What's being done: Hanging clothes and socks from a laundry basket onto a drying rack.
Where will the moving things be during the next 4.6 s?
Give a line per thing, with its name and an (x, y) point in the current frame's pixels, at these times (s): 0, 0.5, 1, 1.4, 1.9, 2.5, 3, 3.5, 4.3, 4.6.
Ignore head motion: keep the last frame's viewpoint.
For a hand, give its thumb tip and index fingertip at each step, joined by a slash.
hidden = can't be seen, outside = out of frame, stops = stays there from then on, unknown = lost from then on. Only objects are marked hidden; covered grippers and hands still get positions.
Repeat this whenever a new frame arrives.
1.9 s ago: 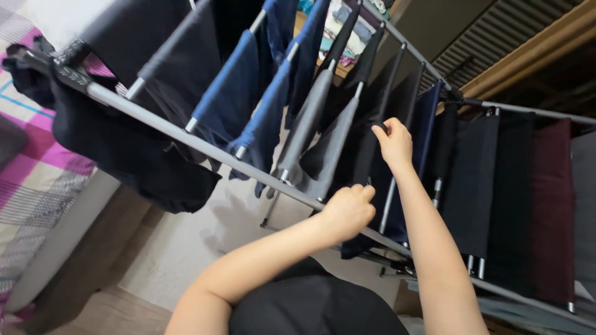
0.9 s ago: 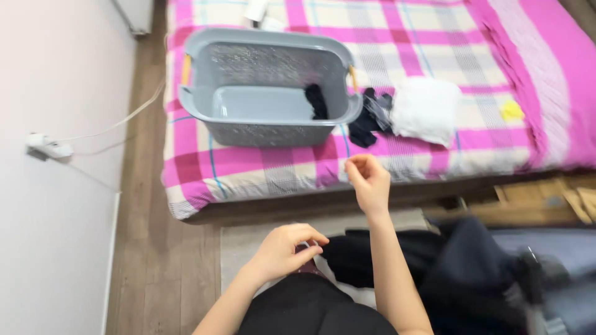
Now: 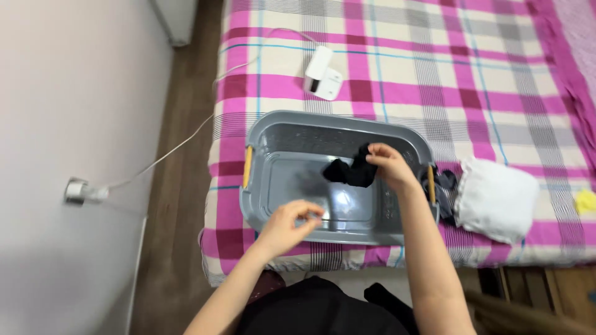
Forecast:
black underwear: (354, 169) (384, 221) outside outside outside outside outside outside outside outside
left hand: (320, 223)/(323, 213) (362, 212)/(390, 203) outside outside outside outside outside outside outside outside
right hand: (368, 160)/(369, 153) (406, 265)/(417, 236) outside outside outside outside outside outside outside outside

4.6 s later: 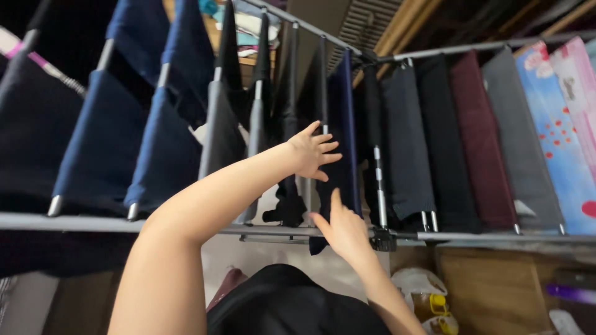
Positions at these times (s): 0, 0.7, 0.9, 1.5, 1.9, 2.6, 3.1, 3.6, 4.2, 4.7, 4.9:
navy diamond-pattern sock: outside outside outside outside outside outside outside outside outside (374, 294) (399, 282)
navy diamond-pattern sock: hidden hidden hidden hidden hidden outside outside outside outside (386, 311) (389, 301)
left hand: (325, 180)/(337, 156) outside outside outside outside outside outside outside (283, 276)/(305, 287) (387, 257)/(389, 253) (404, 265)/(401, 256)
right hand: (313, 217)/(336, 190) outside/(107, 303) outside outside outside outside outside/(10, 303) outside outside (389, 326)/(387, 316) (402, 315)/(404, 297)

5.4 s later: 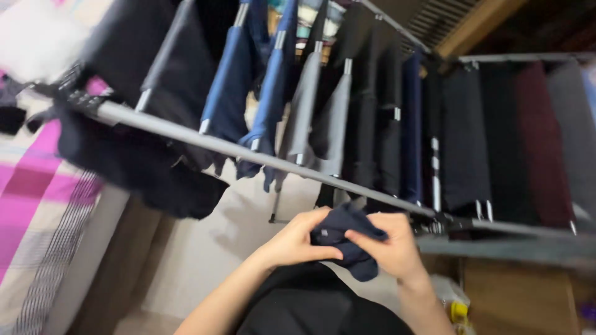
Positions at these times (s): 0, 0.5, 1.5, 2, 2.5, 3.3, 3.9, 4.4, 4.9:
navy diamond-pattern sock: (340, 233) (253, 168) (178, 148) (200, 148) (131, 140) stops
navy diamond-pattern sock: (361, 256) (288, 168) (183, 107) (217, 130) (196, 181) (235, 145) (206, 143) (217, 152) (193, 163)
left hand: (339, 255)/(335, 221) (222, 228)/(213, 226) (188, 170)/(182, 161) (178, 168)/(176, 168) (211, 195)/(203, 174) (115, 204)/(97, 193) (98, 198)/(92, 210) (182, 221)/(187, 213) (218, 188)/(200, 159)
right hand: (350, 234)/(353, 229) (293, 117)/(289, 106) (208, 129)/(192, 102) (266, 113)/(239, 107) (240, 162)/(210, 160) (386, 72)/(385, 85) (347, 82)/(350, 82) (271, 56)/(280, 55) (204, 169)/(216, 151)

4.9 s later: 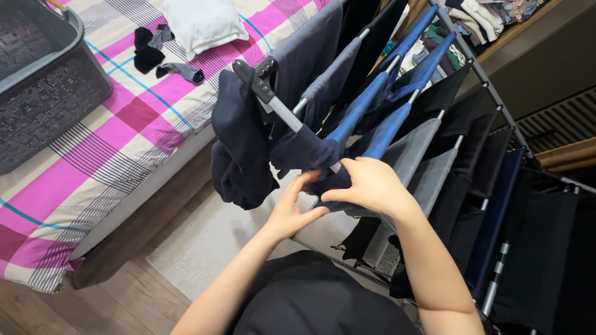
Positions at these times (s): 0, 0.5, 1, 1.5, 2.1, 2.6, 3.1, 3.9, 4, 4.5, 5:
navy diamond-pattern sock: (331, 184) (319, 183) (320, 174) (358, 215) stops
gray sock with dark toe: (181, 71) (181, 71) (181, 71) (181, 71) (181, 71) (140, 80) (146, 87) outside (2, 169) (226, 283) outside
gray sock with dark toe: (161, 36) (161, 36) (161, 36) (161, 36) (161, 36) (161, 36) (122, 57) outside (2, 150) (280, 312) outside
left hand: (322, 208)/(315, 173) (303, 186)/(304, 176) (292, 190)/(294, 178) (175, 199)/(180, 194) (104, 185)/(111, 183) (128, 154)/(134, 154) (132, 155)/(137, 154) (95, 158)/(100, 156) (109, 178)/(112, 174) (230, 259)/(232, 253) (323, 303)/(324, 291)
right hand: (327, 189)/(338, 175) (340, 168)/(344, 148) (332, 177)/(342, 142) (179, 219)/(178, 213) (171, 134)/(173, 116) (174, 103)/(178, 99) (169, 84)/(173, 82) (118, 170)/(128, 160) (132, 181)/(143, 171) (306, 291)/(324, 283) (461, 308)/(478, 312)

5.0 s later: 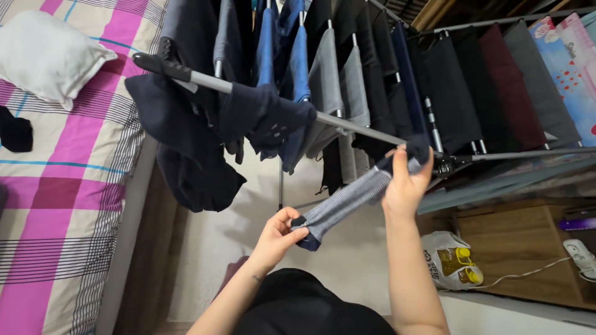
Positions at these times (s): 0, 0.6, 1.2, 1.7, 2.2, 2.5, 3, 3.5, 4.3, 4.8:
gray sock with dark toe: (346, 200) (337, 119) (351, 134) (324, 151) (310, 147) stops
gray sock with dark toe: (416, 154) (349, 72) (374, 86) (394, 98) (403, 156) (395, 143) (385, 155) (345, 144) (329, 166) hidden
left hand: (304, 231)/(299, 221) (319, 159)/(314, 151) (343, 149)/(325, 120) (307, 172)/(305, 164) (365, 185)/(360, 159) (359, 182)/(360, 164) (372, 186)/(367, 176) (324, 162)/(324, 155) (327, 195)/(325, 189) (210, 266)/(212, 260)
right hand: (398, 150)/(410, 143) (335, 80)/(342, 70) (332, 127)/(345, 89) (394, 80)/(391, 78) (419, 124)/(415, 118) (420, 114)/(414, 106) (394, 96)/(393, 99) (341, 106)/(343, 99) (336, 177)/(324, 162) (165, 263)/(165, 253)

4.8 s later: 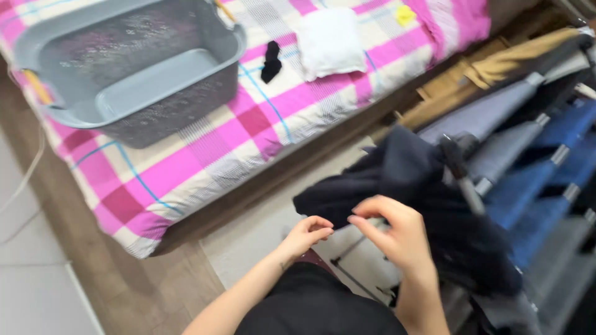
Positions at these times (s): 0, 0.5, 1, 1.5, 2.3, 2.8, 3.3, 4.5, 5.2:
black ankle sock: (271, 62) (271, 62) (270, 73) (236, 92) (341, 195) outside outside (572, 321) outside
black ankle sock: hidden hidden hidden (264, 135) (339, 266) outside outside outside outside
left hand: (331, 232)/(332, 228) (233, 181)/(238, 179) (230, 152)/(233, 151) (234, 115)/(244, 105) (351, 166)/(357, 178) (521, 298)/(507, 309) outside (554, 316)/(544, 301) outside
right hand: (358, 217)/(364, 211) (258, 101)/(261, 101) (267, 97)/(272, 94) (261, 120)/(266, 115) (350, 243)/(345, 230) outside outside (534, 324)/(526, 312) outside

